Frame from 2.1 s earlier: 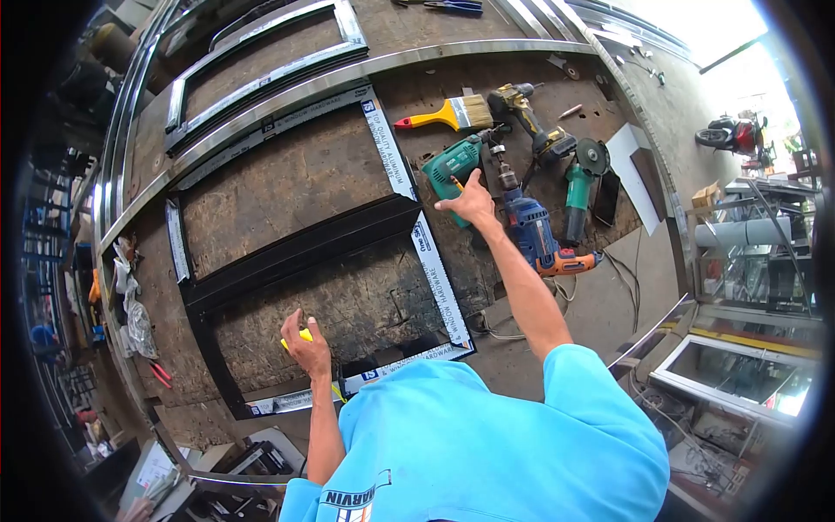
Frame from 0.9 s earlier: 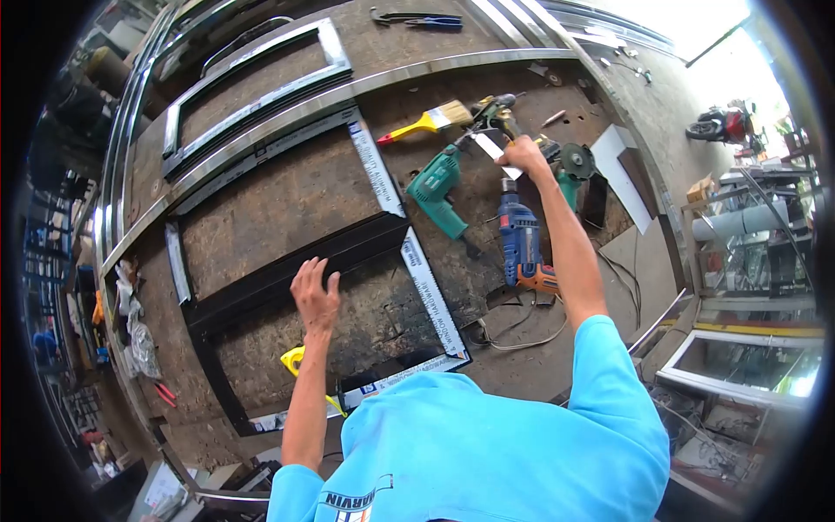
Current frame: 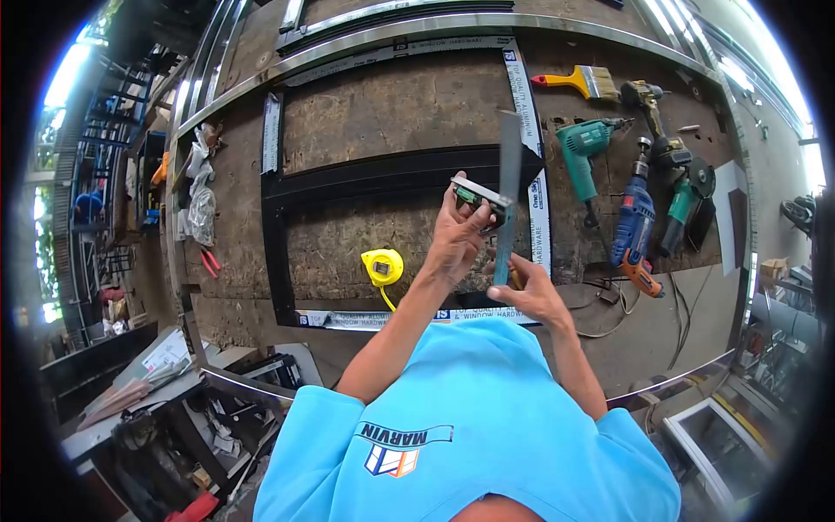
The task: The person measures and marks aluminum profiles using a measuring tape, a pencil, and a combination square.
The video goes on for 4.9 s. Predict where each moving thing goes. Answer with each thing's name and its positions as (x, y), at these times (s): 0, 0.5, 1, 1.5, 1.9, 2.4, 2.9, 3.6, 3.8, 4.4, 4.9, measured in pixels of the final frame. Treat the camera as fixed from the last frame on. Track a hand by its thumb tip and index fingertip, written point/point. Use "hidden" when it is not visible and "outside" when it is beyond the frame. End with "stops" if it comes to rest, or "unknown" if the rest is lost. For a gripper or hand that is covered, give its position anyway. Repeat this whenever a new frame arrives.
yellow pencil: (514, 275) (501, 252) (504, 241) (503, 245) (504, 245) (505, 245) (524, 165) (513, 181) (514, 190) (501, 230) (426, 256)
metal combination square: (504, 198) (483, 215) (490, 207) (490, 205) (491, 205) (490, 204) (490, 203) (489, 203) (489, 204) (487, 207) (393, 244)
left hand: (484, 207)/(468, 173) (444, 204)/(451, 165) (458, 217)/(487, 171) (461, 214)/(489, 171) (462, 216)/(490, 172) (460, 214)/(489, 172) (461, 213)/(490, 172) (460, 212)/(489, 172) (461, 214)/(489, 172) (463, 213)/(489, 170) (383, 257)/(379, 213)
right hand: (490, 282)/(488, 257) (487, 252)/(484, 251) (489, 241)/(486, 237) (491, 242)/(495, 257) (491, 240)/(497, 257) (492, 239)/(497, 258) (526, 156)/(521, 158) (512, 176)/(511, 174) (512, 188)/(510, 185) (487, 233)/(494, 231) (417, 272)/(417, 262)

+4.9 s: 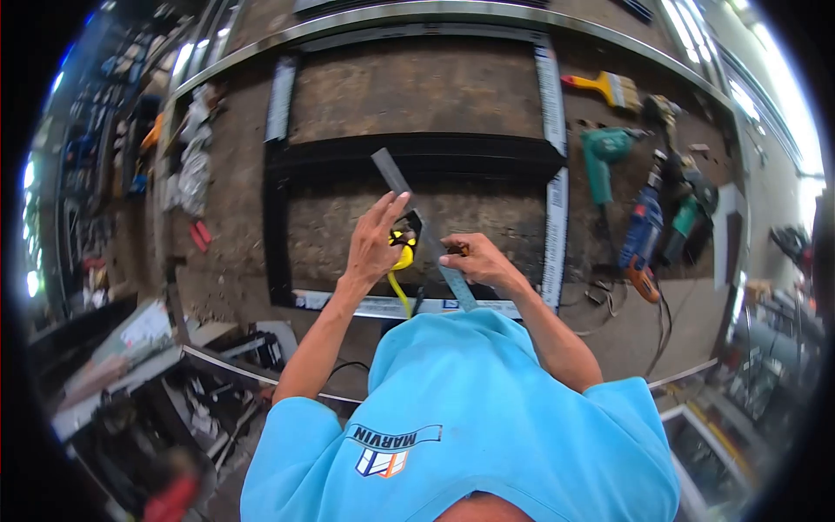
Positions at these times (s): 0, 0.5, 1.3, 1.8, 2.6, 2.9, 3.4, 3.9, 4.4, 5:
yellow pencil: (444, 243) (360, 266) (310, 244) (312, 237) (314, 233) (315, 224) stops
metal combination square: (420, 228) (318, 227) (292, 201) (292, 199) stops
left hand: (402, 241)/(406, 195) (301, 241)/(303, 198) (274, 210)/(292, 173) (276, 210)/(296, 164) stops
right hand: (441, 260)/(438, 249) (332, 263)/(336, 247) (293, 228)/(298, 221) (295, 220)/(302, 218) stops

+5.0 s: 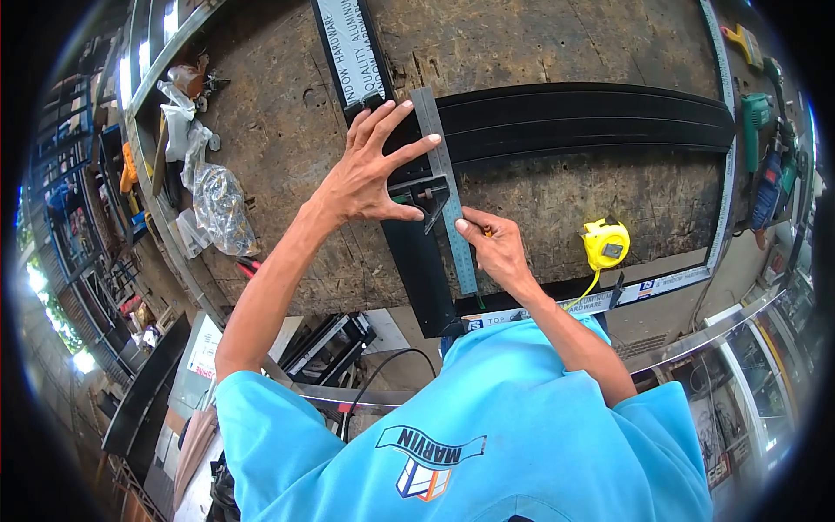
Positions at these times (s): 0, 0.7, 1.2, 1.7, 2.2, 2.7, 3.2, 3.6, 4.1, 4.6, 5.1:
yellow tape measure: (605, 243) (605, 243) (605, 243) (605, 243) (605, 243) (605, 243) (605, 243) (605, 243) (597, 239) (642, 273) (641, 313)
yellow pencil: (489, 232) (513, 259) (471, 161) (456, 156) (468, 209) (459, 150) hidden hidden hidden hidden hidden
metal combination square: (444, 191) (441, 190) (442, 190) (443, 193) (442, 194) (443, 195) (444, 203) (473, 246) (301, 220) (323, 269) (323, 269)
left hand: (422, 226)/(437, 146) (420, 222)/(437, 144) (418, 219)/(438, 143) (413, 215)/(435, 141) (419, 221)/(437, 144) (415, 219)/(436, 143) (419, 219)/(437, 143) (444, 261)/(433, 208) (264, 235)/(261, 223) (653, 265)/(635, 225) (671, 285)/(650, 256)
right hand: (458, 224)/(458, 213) (502, 203)/(486, 208) (456, 175)/(460, 147) (441, 170)/(439, 141) (457, 225)/(455, 204) (449, 163)/(447, 139) (478, 261)/(484, 248) (495, 282)/(497, 266) (581, 266)/(609, 215) (642, 312)/(666, 252) (688, 255)/(691, 241)

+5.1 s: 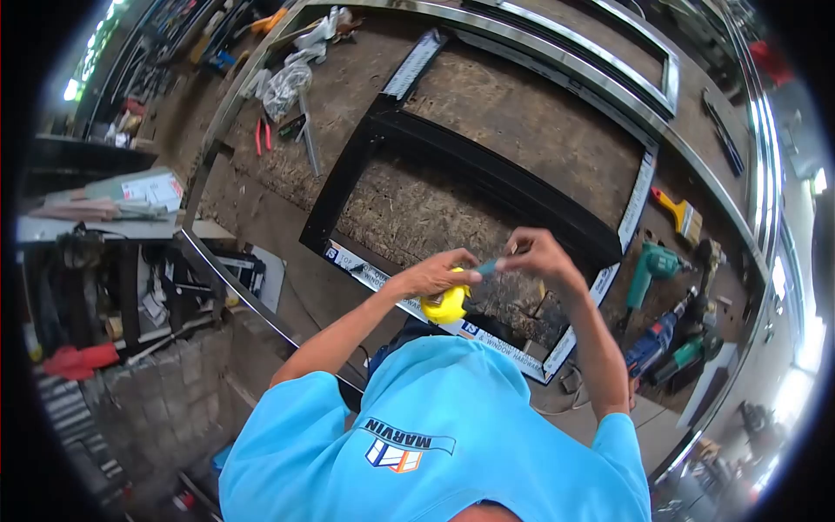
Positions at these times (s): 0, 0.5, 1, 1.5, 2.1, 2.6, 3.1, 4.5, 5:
yellow tape measure: (445, 300) (378, 204) (382, 199) stops
yellow pencil: hidden (465, 114) (456, 114) (444, 74) (420, 109) (431, 121) (422, 127) stops
left hand: (476, 275)/(474, 264) (383, 163)/(383, 173) (386, 155)/(387, 154) stops
right hand: (501, 263)/(509, 257) (428, 86)/(436, 83) (426, 80)/(428, 77) (450, 43)/(449, 68) (411, 112)/(408, 113) (420, 121)/(413, 123) (406, 132)/(403, 133) stops

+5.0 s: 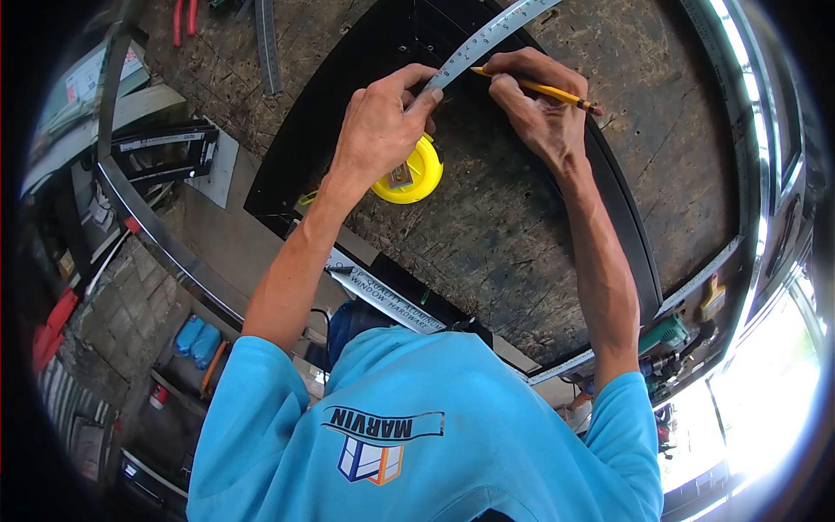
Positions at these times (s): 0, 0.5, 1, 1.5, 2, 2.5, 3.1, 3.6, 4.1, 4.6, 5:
yellow tape measure: (408, 173) (409, 173) (411, 174) (425, 156) (431, 145) (438, 144) (443, 148) (445, 147) stops
yellow pencil: (538, 89) (549, 88) (599, 143) (607, 85) (558, 43) (556, 40) (589, 29) stops
right hand: (493, 76)/(488, 68) (499, 77)/(491, 69) (573, 123)/(562, 110) (579, 54)/(586, 32) (538, 29)/(537, 8) (545, 28)/(546, 5) (550, 9)/(573, 2) (552, 5)/(567, 2) (552, 5)/(568, 2) (550, 5)/(564, 4) (545, 5)/(565, 3)

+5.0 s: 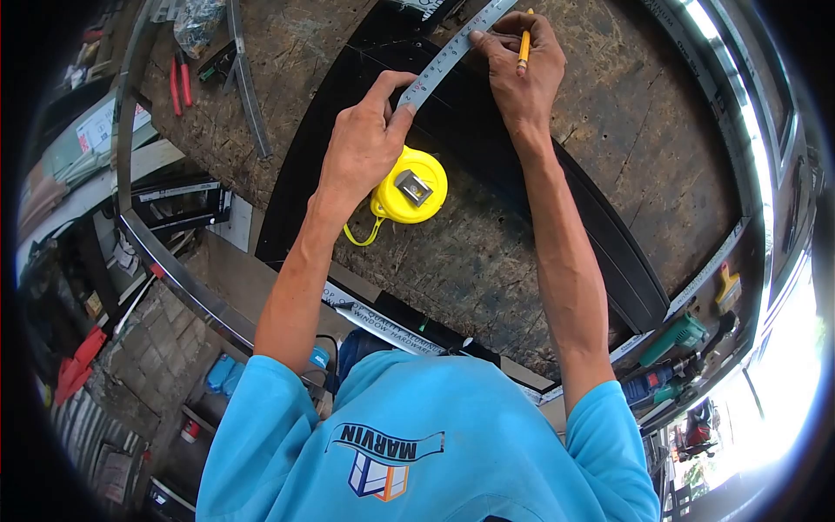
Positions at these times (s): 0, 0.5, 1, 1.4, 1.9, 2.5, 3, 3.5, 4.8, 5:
yellow pencil: (526, 43) (527, 45) (527, 45) (557, 98) (506, 109) (507, 114) (507, 113) stops
right hand: (477, 33)/(497, 24) (477, 33)/(496, 27) (478, 33)/(497, 24) (528, 66)/(517, 50) (478, 94)/(472, 82) (481, 100)/(475, 91) (483, 103)/(477, 91) (481, 102)/(471, 90) (474, 101)/(468, 87) (474, 100)/(468, 86)

